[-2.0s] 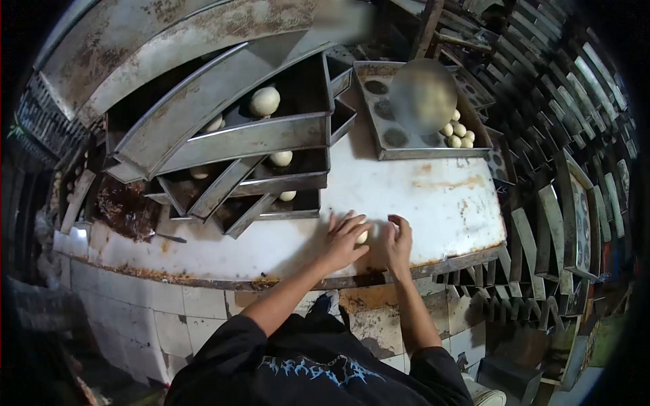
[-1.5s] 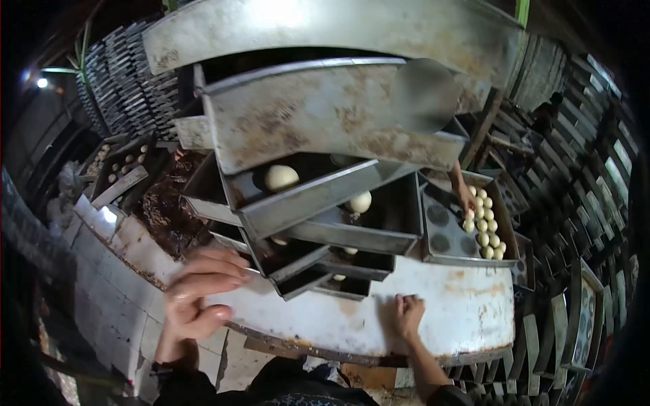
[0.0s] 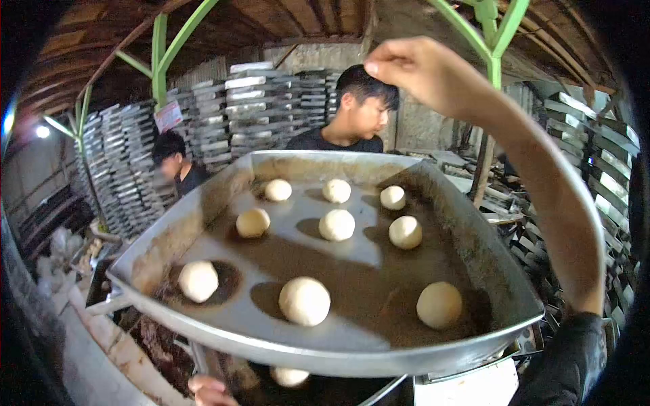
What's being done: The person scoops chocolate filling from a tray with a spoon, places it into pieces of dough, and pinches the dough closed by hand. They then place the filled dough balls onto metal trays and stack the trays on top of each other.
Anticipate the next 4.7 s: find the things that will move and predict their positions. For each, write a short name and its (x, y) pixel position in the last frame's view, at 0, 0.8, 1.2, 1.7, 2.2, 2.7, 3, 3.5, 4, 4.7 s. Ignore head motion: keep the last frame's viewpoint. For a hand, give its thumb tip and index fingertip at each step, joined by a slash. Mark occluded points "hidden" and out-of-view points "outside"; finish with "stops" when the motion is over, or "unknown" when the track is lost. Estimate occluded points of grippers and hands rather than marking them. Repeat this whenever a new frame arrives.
shiny metal baking tray: (325, 259) (257, 262) (268, 297) (263, 283) stops
left hand: outside outside outside (166, 403)/(171, 392) (192, 340)/(198, 338) (175, 334)/(183, 335) (178, 335)/(184, 335) (177, 338)/(184, 336) outside outside
right hand: (368, 76)/(374, 87) (157, 246)/(178, 241) (227, 351)/(289, 313) outside outside outside outside outside outside (356, 405)/outside

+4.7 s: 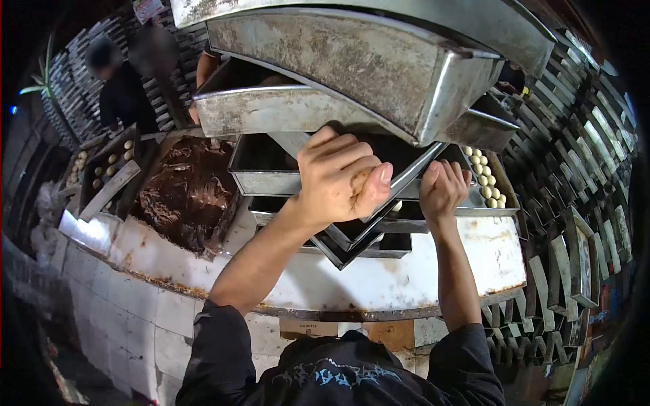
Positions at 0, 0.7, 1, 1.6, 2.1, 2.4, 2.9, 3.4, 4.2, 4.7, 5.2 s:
metal spoon: (248, 263) (248, 263) (248, 263) (248, 263) (248, 263) (248, 263) (248, 263) (248, 263) (248, 263) (248, 263) (232, 266)
dough ball: hidden hidden hidden hidden hidden hidden hidden hidden (502, 203) (485, 203) (301, 311)
left hand: (384, 164)/(368, 173) (268, 141)/(266, 159) (290, 178)/(287, 152) (383, 154)/(359, 172) (376, 152)/(355, 169) (381, 146)/(364, 111) unknown
right hand: (432, 160)/(433, 170) (441, 157)/(441, 173) (441, 158)/(444, 176) (445, 158)/(442, 176) (466, 121)/(498, 114) (452, 110)/(481, 113) (574, 22)/(568, 19) (613, 198)/(550, 79) (490, 200)/(494, 195) (484, 205)/(486, 199) (292, 268)/(287, 274)

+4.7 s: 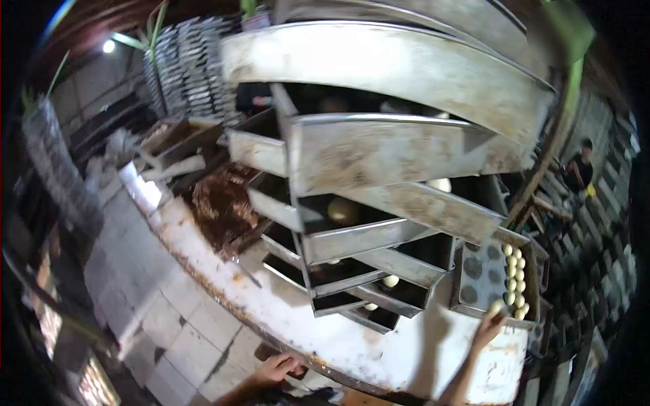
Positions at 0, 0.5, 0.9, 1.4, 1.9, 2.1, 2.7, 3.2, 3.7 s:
metal spoon: (246, 271) (234, 270) (225, 269) (210, 239) (244, 266) stops
dough ball: (497, 308) (261, 329) (203, 288) (188, 252) (182, 240) (181, 253) (238, 316) (277, 359) (349, 361)
left hand: (293, 359)/(300, 361) (254, 330)/(267, 314) (205, 291)/(207, 279) (184, 250)/(194, 246) (173, 240)/(187, 232) (172, 249)/(192, 243) (229, 316)/(244, 293) (268, 361)/(292, 324) (342, 348)/(359, 346)
right hand: (494, 310)/(499, 304) (272, 293)/(268, 297) (220, 262)/(225, 262) (204, 237)/(207, 237) (239, 265)/(240, 257) (270, 290)/(276, 284) (246, 278)/(271, 266) (286, 340)/(284, 337) (347, 376)/(353, 370)

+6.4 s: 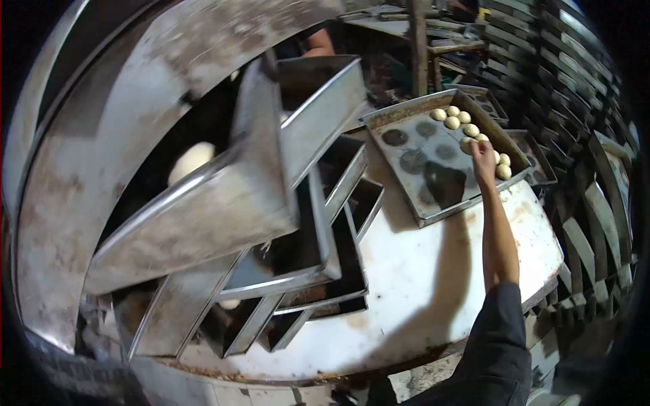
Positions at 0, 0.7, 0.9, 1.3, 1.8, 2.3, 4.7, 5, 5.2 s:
metal spoon: (213, 334) (213, 334) (213, 334) (181, 307) (181, 342) (197, 338) (211, 340) stops
dough ball: (469, 145) (214, 404) (208, 388) (163, 370) (152, 351) (162, 372) hidden hidden hidden
dough ball: hidden hidden hidden hidden hidden hidden (504, 178) (504, 178) (504, 161)
left hand: outside/(303, 405) (230, 401)/(219, 393) (206, 391)/(200, 378) (162, 376)/(163, 361) (147, 351)/(150, 345) (153, 375)/(160, 354) unknown
right hand: (470, 140)/(474, 139) (191, 391)/(191, 381) (195, 342)/(191, 331) (169, 322)/(169, 318) (161, 355)/(159, 353) (176, 355)/(174, 348) unknown

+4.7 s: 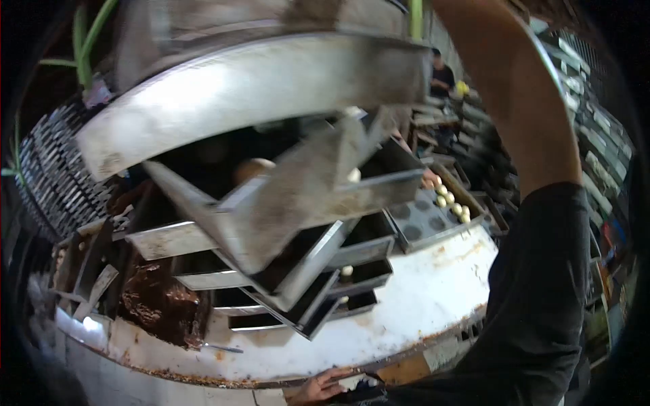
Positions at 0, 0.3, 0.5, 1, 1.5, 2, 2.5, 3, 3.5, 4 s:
metal spoon: (217, 347) (217, 347) (217, 347) (217, 347) (217, 347) (217, 349) (178, 322) (202, 332) (225, 342) (225, 342)
dough ball: (465, 218) (465, 218) (466, 209) (389, 294) (236, 395) (203, 391) (164, 377) (137, 350) (192, 374) (322, 348)

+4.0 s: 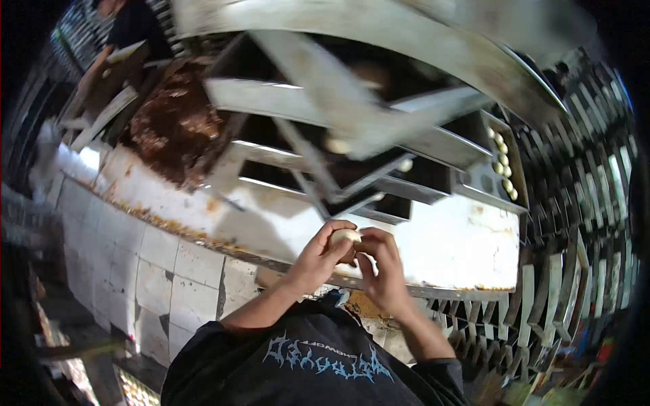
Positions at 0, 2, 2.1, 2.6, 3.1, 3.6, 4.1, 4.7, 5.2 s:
metal spoon: (225, 199) (225, 199) (225, 199) (225, 199) (225, 199) (218, 186) (180, 162) (211, 186) (204, 196)
dough ball: hidden (537, 182) (537, 182) (527, 190) (272, 270) (190, 238) (145, 210) (139, 198) (250, 235)
left hand: (348, 239)/(354, 227) (366, 256)/(371, 241) (365, 258)/(372, 244) (364, 254)/(368, 238) (274, 269)/(279, 259) (195, 242)/(195, 229) (147, 212)/(155, 200) (128, 202)/(136, 182) (243, 228)/(252, 213)
right hand: (356, 258)/(356, 242) (588, 50)/(586, 46) (547, 129)/(547, 132) (520, 186)/(524, 187) (281, 264)/(284, 264) (200, 200)/(203, 192) (174, 162)/(175, 160) (208, 196)/(207, 188) (250, 260)/(241, 246)

